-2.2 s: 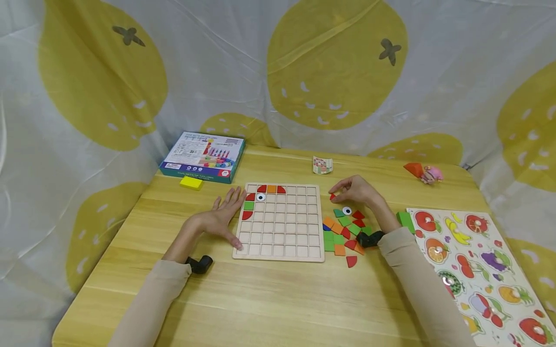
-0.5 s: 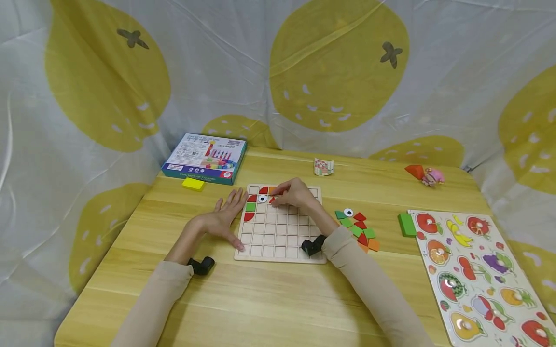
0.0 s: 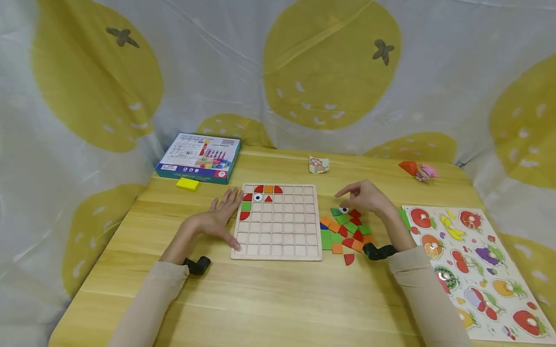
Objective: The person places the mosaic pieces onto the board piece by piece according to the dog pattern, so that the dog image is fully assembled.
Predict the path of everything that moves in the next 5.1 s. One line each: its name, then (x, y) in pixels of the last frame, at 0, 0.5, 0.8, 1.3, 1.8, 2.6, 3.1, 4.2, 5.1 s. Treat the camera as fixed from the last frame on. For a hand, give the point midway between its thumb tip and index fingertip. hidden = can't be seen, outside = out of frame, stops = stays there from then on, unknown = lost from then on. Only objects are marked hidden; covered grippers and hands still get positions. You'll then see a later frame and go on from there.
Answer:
white eye tile: (344, 210) (341, 205) (341, 205) (301, 193) (277, 197) stops
red quarter-circle tile: (355, 214) (355, 214) (355, 214) (355, 214) (355, 214) (355, 214) hidden (346, 203) (334, 194)
right hand: (332, 201) (334, 206) (334, 206) (295, 195) (274, 199) (272, 198) (303, 195) (342, 204) (328, 197)

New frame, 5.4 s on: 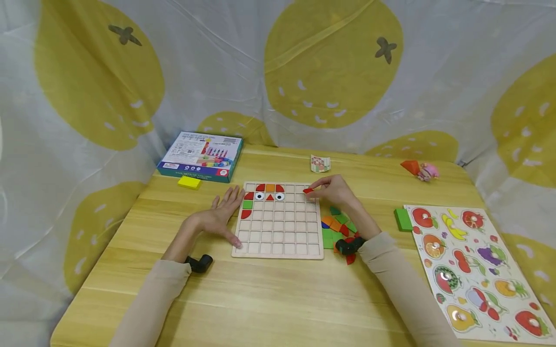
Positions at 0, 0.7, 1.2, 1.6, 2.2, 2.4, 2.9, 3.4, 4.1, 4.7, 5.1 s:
red quarter-circle tile: (308, 191) (291, 197) stops
green square tile: (342, 219) (342, 219) (342, 219) (342, 219) (341, 215) (340, 209) (340, 210) (319, 203) (290, 205) stops
red quarter-circle tile: (357, 220) (357, 220) (357, 220) (357, 220) (357, 220) (357, 220) (357, 220) (357, 220) (357, 220) (357, 220) (349, 209)
right hand: (303, 193) (285, 197) (285, 198) (309, 195) (336, 215) (336, 209) (337, 211) (316, 204) (285, 206) (347, 212) (344, 210)

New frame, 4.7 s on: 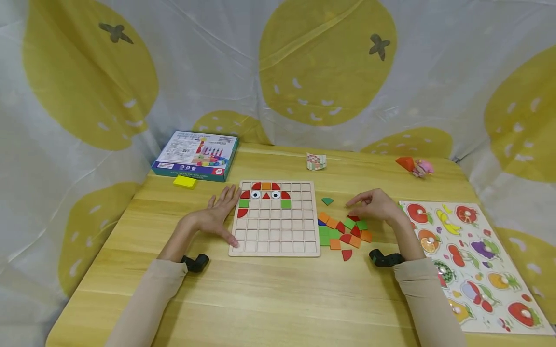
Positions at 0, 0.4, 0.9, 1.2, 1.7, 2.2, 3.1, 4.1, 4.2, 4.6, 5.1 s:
red quarter-circle tile: (354, 218) (344, 206) (349, 199) (348, 199) (342, 196) (301, 206) (287, 213) stops
red quarter-circle tile: (341, 227) (341, 227) (341, 227) (341, 227) (341, 227) (341, 227) hidden (340, 225) (340, 219) (338, 216) (333, 205)
green square tile: (349, 223) (344, 217) (341, 210) (341, 210) (341, 210) (341, 210) (341, 210) (341, 210) (341, 210) (341, 203) (342, 203)
right hand: (343, 209) (339, 207) (345, 198) (345, 201) (339, 198) (299, 208) (293, 210) (336, 221) (337, 218) (332, 218) (325, 209)

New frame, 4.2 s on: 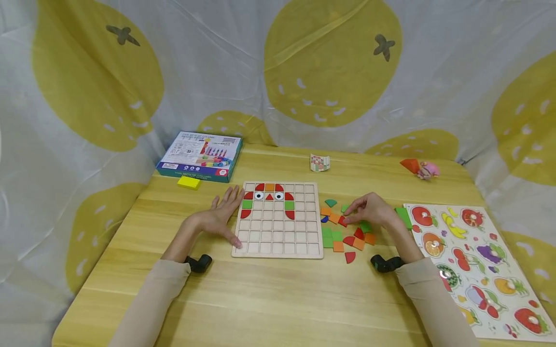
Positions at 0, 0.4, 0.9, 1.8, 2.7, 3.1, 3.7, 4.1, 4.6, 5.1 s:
red quarter-circle tile: (343, 221) (342, 218) (337, 207) (277, 206) stops
red quarter-circle tile: (359, 234) (359, 234) (359, 234) (359, 234) (359, 234) (359, 233) (350, 222) (350, 224) (348, 219) (342, 220)
right hand: (340, 219) (335, 220) (328, 210) (271, 207) (326, 204) (352, 231) (344, 217) (345, 221) stops

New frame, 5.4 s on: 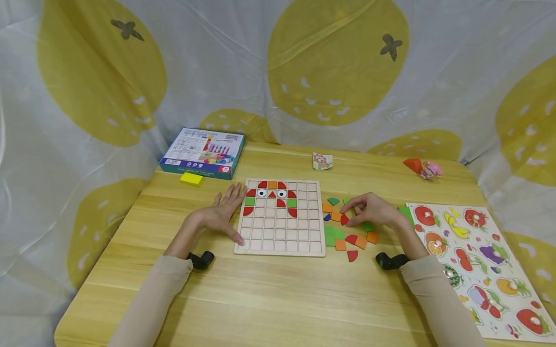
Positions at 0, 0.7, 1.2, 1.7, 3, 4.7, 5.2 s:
red quarter-circle tile: (344, 220) (304, 203) (261, 202) stops
red quarter-circle tile: (351, 239) (351, 239) (351, 239) (351, 239) (351, 239) (352, 222) (354, 218)
right hand: (340, 219) (296, 205) (254, 199) (255, 202) (254, 203) (349, 224) (352, 216)

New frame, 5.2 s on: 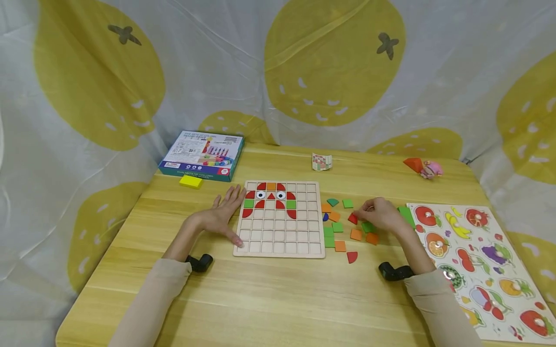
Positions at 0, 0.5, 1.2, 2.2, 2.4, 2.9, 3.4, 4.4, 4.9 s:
red quarter-circle tile: (353, 219) (351, 217) (323, 209) (259, 213) stops
red quarter-circle tile: (352, 256) (352, 256) (352, 256) (352, 256) (352, 256) (352, 256) (351, 253) (349, 246) (349, 237)
right hand: (351, 216) (345, 219) (316, 212) (252, 215) (253, 215) (252, 214) (267, 210) (342, 248) (341, 240)

